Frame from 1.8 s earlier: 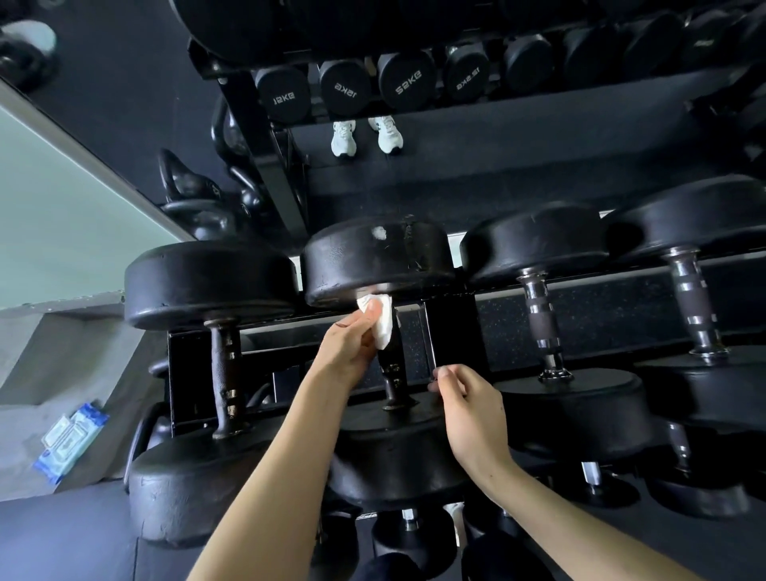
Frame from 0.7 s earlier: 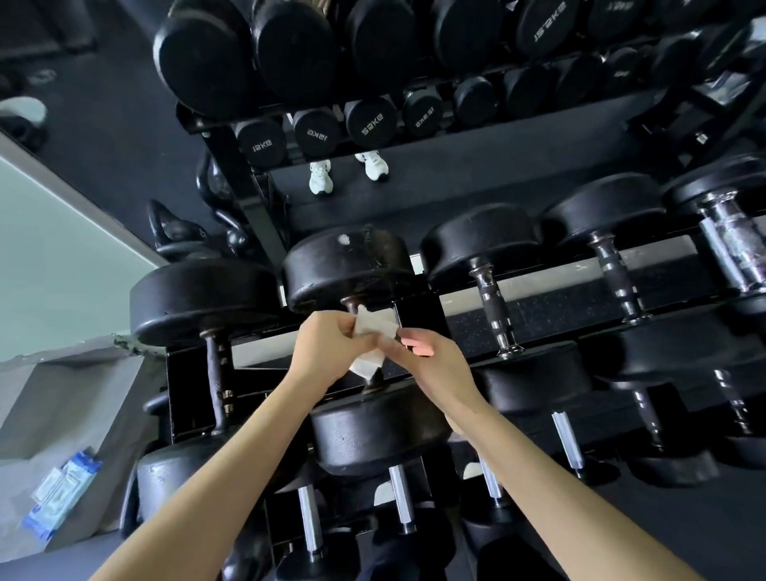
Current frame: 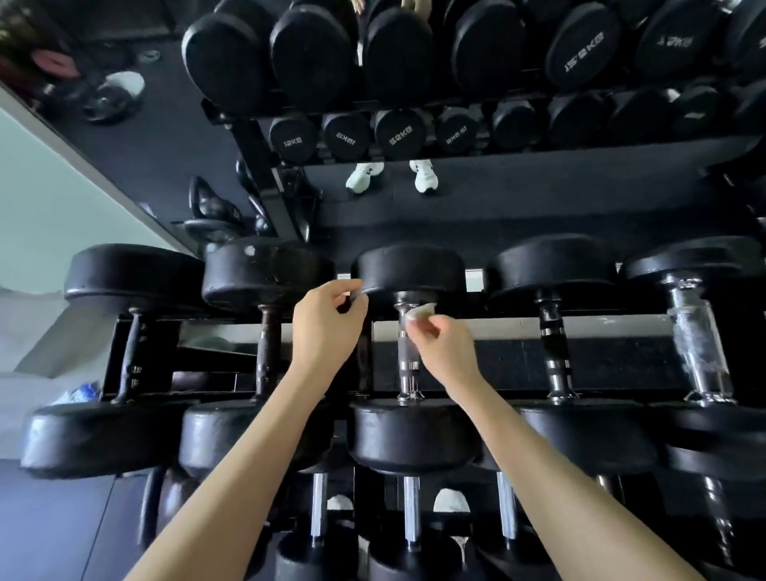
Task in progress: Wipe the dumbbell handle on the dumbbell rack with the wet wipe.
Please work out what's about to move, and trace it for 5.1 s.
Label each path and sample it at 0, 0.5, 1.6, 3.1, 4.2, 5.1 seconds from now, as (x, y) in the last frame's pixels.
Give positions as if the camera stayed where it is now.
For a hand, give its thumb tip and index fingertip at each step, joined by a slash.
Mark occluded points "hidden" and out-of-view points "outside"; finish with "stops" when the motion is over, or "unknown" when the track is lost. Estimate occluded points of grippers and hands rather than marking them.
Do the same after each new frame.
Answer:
white wet wipe: (420, 314) (402, 326) (410, 349) (413, 377) (406, 345) (409, 346)
left hand: (358, 291)/(360, 280) (394, 236)/(382, 214) (410, 250)/(419, 239) (380, 227)/(402, 245) (377, 226)/(397, 245) (411, 336)/(400, 368)
right hand: (414, 320)/(420, 344) (404, 323)/(411, 338) (406, 338)/(407, 349) (402, 378)/(406, 379) (394, 346)/(413, 358) (424, 354)/(413, 350)

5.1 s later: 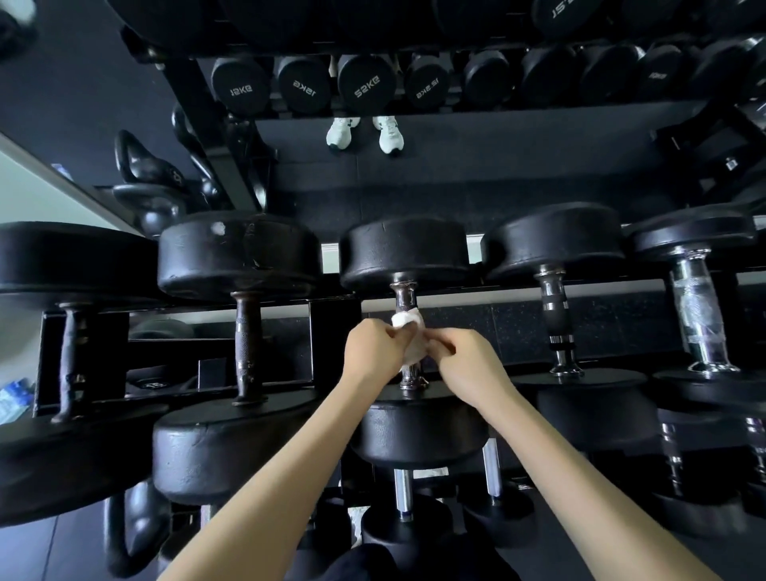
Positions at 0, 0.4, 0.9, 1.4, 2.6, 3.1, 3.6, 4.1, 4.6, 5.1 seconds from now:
white wet wipe: (410, 331) (404, 301) (397, 303) (406, 347) (397, 297) (406, 302) (401, 353) (562, 344) (678, 305) (560, 291)
left hand: (412, 319)/(401, 354) (406, 291)/(409, 310) (403, 287)/(405, 308) (418, 345)/(404, 363) (407, 294)/(404, 311) (418, 298)/(403, 312) (426, 338)/(402, 361) (556, 355)/(553, 326) (579, 272)/(563, 249) (575, 217)/(541, 201)
right hand: (429, 339)/(414, 334) (444, 339)/(441, 372) (446, 342)/(443, 377) (454, 340)/(455, 379) (460, 339)/(448, 360) (460, 341)/(457, 378) (476, 337)/(462, 371) (562, 345)/(558, 349) (670, 301)/(690, 321) (562, 301)/(555, 321)

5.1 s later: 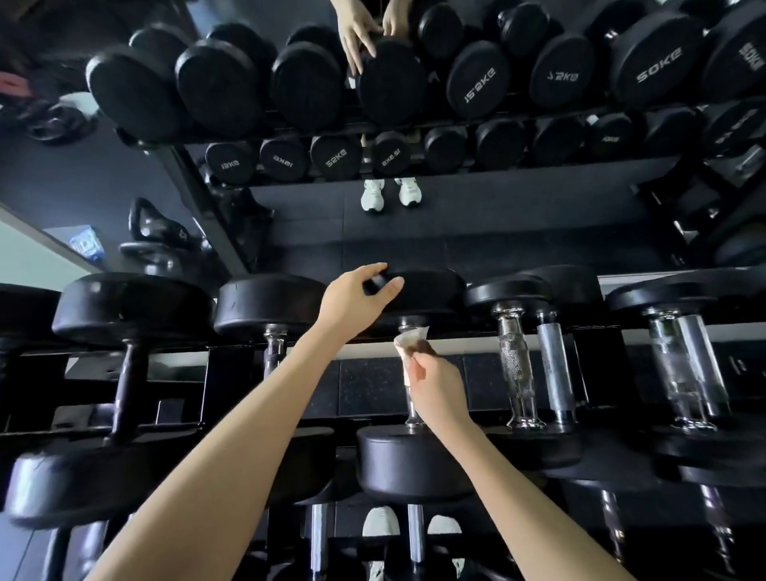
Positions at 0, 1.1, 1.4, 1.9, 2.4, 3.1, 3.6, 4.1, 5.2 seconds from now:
white wet wipe: (409, 344) (407, 339) (408, 363) (410, 331) (407, 343) (419, 394) (413, 359) (406, 347) (421, 398)
left hand: (399, 277)/(385, 262) (418, 271)/(407, 268) stops
right hand: (406, 353)/(409, 372) (407, 336)/(418, 343) (407, 357)/(415, 374) (407, 325)/(422, 336) (401, 334)/(410, 342) (405, 394)/(412, 395) (413, 348)/(416, 360) (408, 325)/(408, 344) (403, 401)/(430, 394)

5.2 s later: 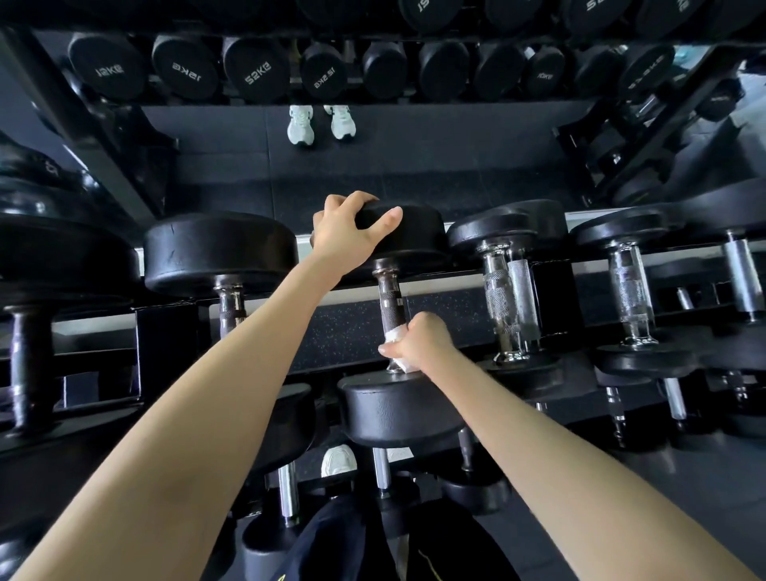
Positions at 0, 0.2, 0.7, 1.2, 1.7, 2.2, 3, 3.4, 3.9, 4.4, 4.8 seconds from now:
white wet wipe: (399, 344) (387, 342) (404, 314) (395, 317) (394, 291) (391, 332) (388, 301) (387, 366) (383, 339) (524, 341) (539, 282)
left hand: (398, 206)/(379, 201) (398, 205)/(379, 201) (377, 202)/(368, 189) (391, 304)/(389, 318) (384, 273)/(392, 287) (401, 309)/(391, 334) (403, 277)/(392, 308) (409, 346)/(384, 356) (395, 319)/(398, 337) (497, 321)/(501, 303) (490, 257)/(493, 243)
right hand: (381, 349)/(406, 338) (386, 336)/(400, 325) (385, 302)/(389, 306) (418, 291)/(391, 308) (404, 326)/(405, 327) (414, 321)/(411, 313) (431, 330)/(419, 314) (433, 330)/(421, 312) (443, 339)/(439, 322) (525, 335)/(522, 331) (542, 281)/(539, 294)

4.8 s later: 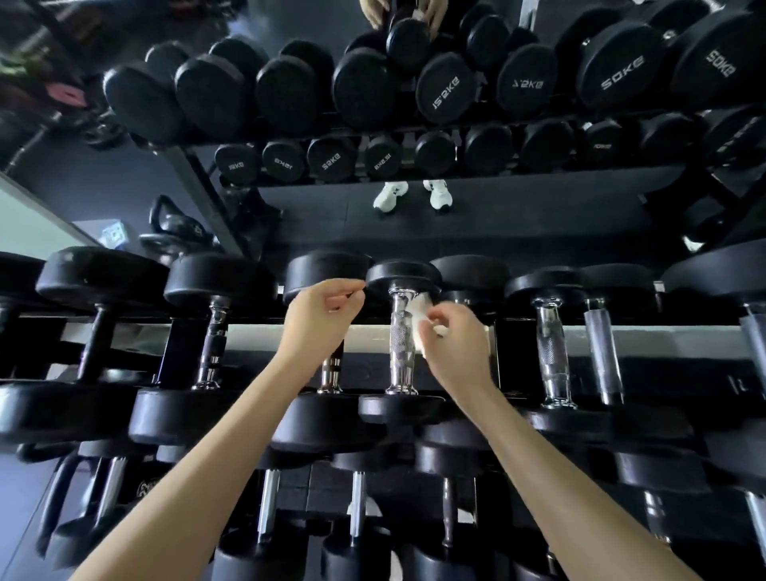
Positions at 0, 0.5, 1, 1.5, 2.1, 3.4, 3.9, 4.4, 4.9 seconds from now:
white wet wipe: (421, 321) (397, 321) (400, 314) (397, 334) (402, 357) (406, 312) (400, 319) (412, 371) (383, 366)
left hand: (358, 292)/(367, 282) (395, 264)/(407, 253) (395, 264)/(406, 253) (395, 260)/(405, 254) (395, 262)/(405, 253) (397, 260)/(410, 252) (395, 260)/(407, 252) (395, 258)/(407, 252) (369, 329)/(379, 333)
right hand: (425, 321)/(420, 331) (395, 314)/(400, 322) (394, 291)/(398, 303) (387, 339)/(408, 359) (401, 332)/(399, 342) (402, 291)/(401, 305) (400, 307)/(413, 339) (402, 369)/(436, 384) (403, 349)/(397, 369)

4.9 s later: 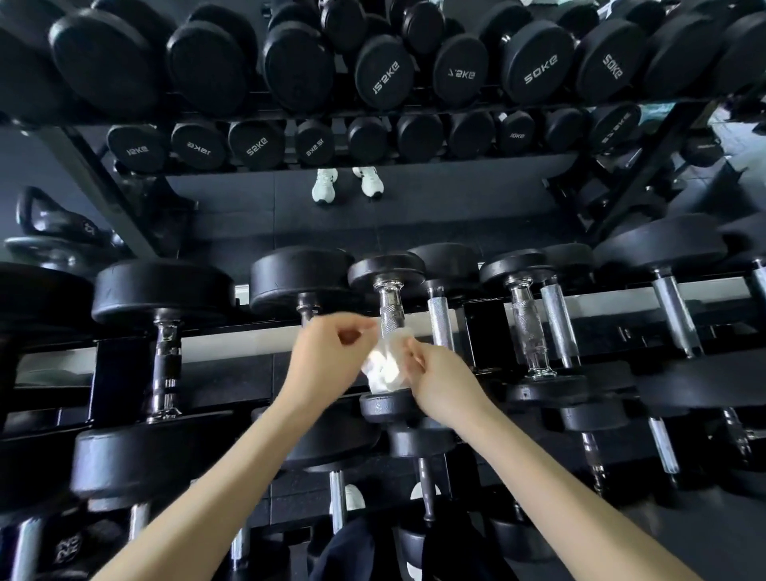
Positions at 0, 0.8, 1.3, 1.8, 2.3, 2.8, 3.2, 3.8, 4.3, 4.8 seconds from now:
white wet wipe: (387, 363) (392, 351) (386, 351) (379, 312) (387, 306) (387, 306) (383, 325) (387, 370) (255, 349) (109, 307)
small black dumbbell with chrome handle: (393, 333) (393, 333) (393, 333) (393, 333) (393, 333) (393, 333) (393, 333) (393, 333) (394, 336) (272, 346)
left hand: (372, 328)/(383, 331) (406, 356)/(398, 369) (391, 332)/(394, 363) (373, 295)/(389, 320) (380, 287)/(402, 310) (383, 280)/(398, 310) (386, 294)/(398, 322) (396, 355)/(369, 380) (258, 330)/(262, 331) (99, 285)/(107, 282)
right hand: (406, 344)/(401, 364) (437, 346)/(416, 354) (438, 347)/(416, 352) (438, 347)/(419, 348) (434, 352)/(413, 347) (433, 353)/(412, 348) (434, 352)/(412, 353) (422, 330)/(412, 337) (377, 321)/(381, 322) (245, 331)/(253, 322)

